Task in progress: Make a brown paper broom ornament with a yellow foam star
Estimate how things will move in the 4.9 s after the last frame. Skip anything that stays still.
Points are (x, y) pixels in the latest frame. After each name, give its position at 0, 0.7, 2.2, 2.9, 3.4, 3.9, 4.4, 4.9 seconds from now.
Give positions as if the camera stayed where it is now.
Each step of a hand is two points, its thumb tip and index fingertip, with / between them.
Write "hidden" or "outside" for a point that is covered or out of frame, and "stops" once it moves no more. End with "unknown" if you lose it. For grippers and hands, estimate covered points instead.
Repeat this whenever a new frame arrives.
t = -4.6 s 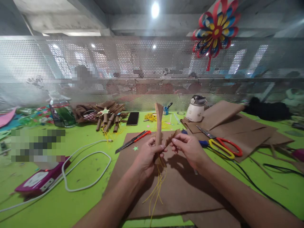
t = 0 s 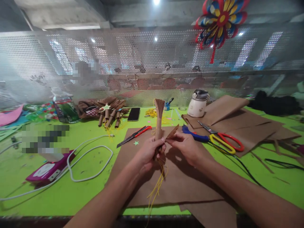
brown paper broom with yellow string: (159, 125) (160, 125) (151, 121) (157, 123) (156, 123) (160, 123) (160, 123) (163, 121)
small pleated brown paper piece: hidden hidden (161, 145) (167, 151) (165, 150) (167, 153) stops
small pleated brown paper piece: (172, 133) (173, 134) (162, 128) (166, 137) (162, 136) hidden hidden hidden
blue hot glue gun: (190, 133) (190, 133) (190, 133) (188, 134) (177, 133) (172, 138) (174, 136) (176, 138)
left hand: (167, 139)/(164, 143) (168, 140)/(165, 144) (161, 134)/(158, 139) (163, 141)/(163, 141) (162, 141)/(161, 140) (162, 144)/(163, 141) (163, 143)/(164, 139) (158, 143)/(161, 141)
right hand: (166, 141)/(165, 140) (171, 135)/(170, 135) (192, 129)/(193, 132) (195, 137)/(191, 132) (185, 140)/(183, 147) (179, 146)/(177, 148) (180, 144)/(181, 149) (182, 146)/(182, 151)

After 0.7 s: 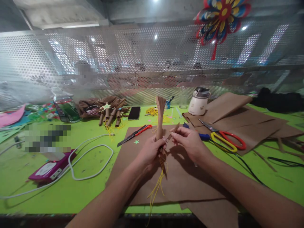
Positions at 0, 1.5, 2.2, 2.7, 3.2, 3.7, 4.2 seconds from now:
brown paper broom with yellow string: (160, 124) (151, 119) (158, 122) (156, 121) (160, 121) (160, 121) (163, 119)
small pleated brown paper piece: hidden (161, 144) (167, 150) (166, 149) (167, 152) stops
small pleated brown paper piece: (173, 132) (162, 127) (166, 135) (162, 135) hidden hidden hidden
blue hot glue gun: (190, 130) (190, 130) (188, 132) (177, 132) (172, 137) (174, 135) (176, 137)
left hand: (169, 139)/(165, 142) (162, 133)/(158, 138) (164, 139)/(163, 139) (162, 140)/(162, 139) (163, 143)/(164, 140) (163, 142)/(164, 138) (158, 142)/(161, 140)
right hand: (171, 133)/(170, 134) (193, 127)/(194, 130) (196, 135)/(191, 131) (186, 139)/(183, 146) (179, 144)/(178, 146) (181, 143)/(182, 148) (182, 144)/(182, 149)

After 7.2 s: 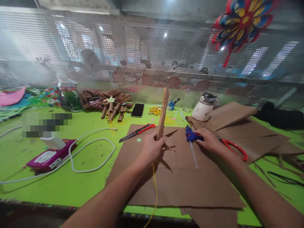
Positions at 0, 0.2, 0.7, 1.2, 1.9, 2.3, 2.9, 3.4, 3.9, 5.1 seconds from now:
brown paper broom with yellow string: (162, 118) (163, 116) (166, 121) (171, 122) (178, 126) (181, 127) (182, 128) stops
small pleated brown paper piece: (171, 134) (173, 133) (180, 133) (184, 134) (186, 134) (183, 135) stops
left hand: (168, 138)/(166, 140) (170, 138)/(166, 142) (177, 140)/(173, 145) (179, 142)/(175, 147) (169, 147)/(172, 147) (169, 148)/(174, 148) (171, 150)/(175, 149) (175, 149)/(177, 149) (175, 143)/(177, 151) (176, 144)/(178, 147)
right hand: (197, 139)/(193, 133) (191, 134)/(188, 133) (177, 140)/(175, 135) (179, 137)/(180, 140) (179, 140)/(177, 139) (177, 142)/(174, 139) (176, 142)/(176, 141) stops

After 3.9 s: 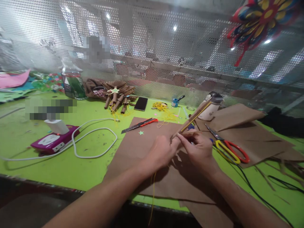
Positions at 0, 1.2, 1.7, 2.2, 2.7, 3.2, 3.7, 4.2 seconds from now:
brown paper broom with yellow string: (188, 124) (187, 125) (187, 124) (187, 124) (182, 120) (182, 116) (176, 114) (175, 113)
small pleated brown paper piece: hidden hidden hidden hidden hidden (182, 138) (182, 140) (195, 131)
small pleated brown paper piece: (187, 134) (185, 132) (185, 130) (185, 130) (175, 127) (172, 118) (169, 116) (166, 114)
left hand: (178, 138)/(179, 146) (179, 138)/(180, 142) (178, 138)/(179, 144) (177, 138)/(178, 143) (175, 139)/(176, 144) (179, 141)/(181, 138) (177, 138)/(181, 132) (175, 135)/(179, 131)
right hand: (180, 136)/(180, 138) (180, 135)/(181, 138) (178, 135)/(182, 139) (179, 134)/(182, 139) (182, 133)/(184, 138) (186, 133)/(182, 138) (182, 143)/(176, 140) (195, 127)/(191, 127)

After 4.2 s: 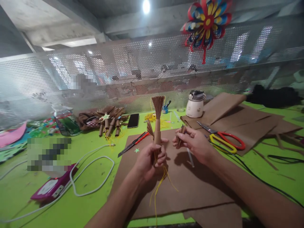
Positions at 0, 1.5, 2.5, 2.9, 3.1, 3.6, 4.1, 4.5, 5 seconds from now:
brown paper broom with yellow string: (158, 125) (150, 126) (157, 125) (156, 125) (156, 125) (156, 125) (157, 125) (156, 124) (149, 124)
small pleated brown paper piece: (180, 137) (168, 138) (181, 150) (181, 149) (182, 149) (182, 149) (182, 150) (181, 148) (174, 140)
small pleated brown paper piece: (150, 129) (143, 132) (151, 131) (151, 131) (151, 131) (151, 131) (152, 131) (151, 131) (144, 130)
blue hot glue gun: (186, 129) (187, 135) (192, 135) (192, 137) (192, 137) (192, 137) (192, 135) (188, 135) (186, 137)
left hand: (163, 147)/(167, 141) (166, 146)/(163, 144) (173, 157)/(174, 155) (173, 155)/(173, 156) (173, 155)/(173, 156) (174, 156)/(174, 156) (173, 156)/(174, 155) (173, 156)/(173, 154) (169, 147)/(168, 146)
right hand: (178, 134)/(176, 134) (192, 141)/(188, 132) (195, 140)/(188, 144) (194, 143)/(192, 152) (194, 143)/(193, 153) (194, 143)/(196, 155) (193, 142)/(193, 152) (189, 142)/(185, 142) (190, 140)/(184, 135)

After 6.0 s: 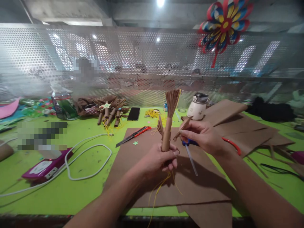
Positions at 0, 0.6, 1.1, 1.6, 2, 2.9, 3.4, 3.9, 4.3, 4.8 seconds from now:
small pleated brown paper piece: (183, 129) (181, 131) (181, 131) (181, 131) (181, 131) (178, 132) (177, 132) (175, 132) (176, 132) (177, 134)
left hand: (181, 153)/(177, 153) (185, 157)/(180, 160) (183, 158)/(182, 161) (184, 158)/(180, 159) (181, 150)/(181, 159) (175, 143)/(180, 157) (175, 144)/(179, 158) (176, 144)/(177, 156) (176, 149)/(175, 157) (177, 161)/(176, 162)
right hand: (181, 134)/(180, 135) (180, 138)/(178, 138) (179, 138)/(177, 136) (178, 138)/(177, 136) (178, 138)/(177, 137) (177, 139)/(176, 137) (178, 139)/(177, 139) (175, 142)/(174, 144) (174, 144)/(172, 145) (173, 145)/(171, 144)

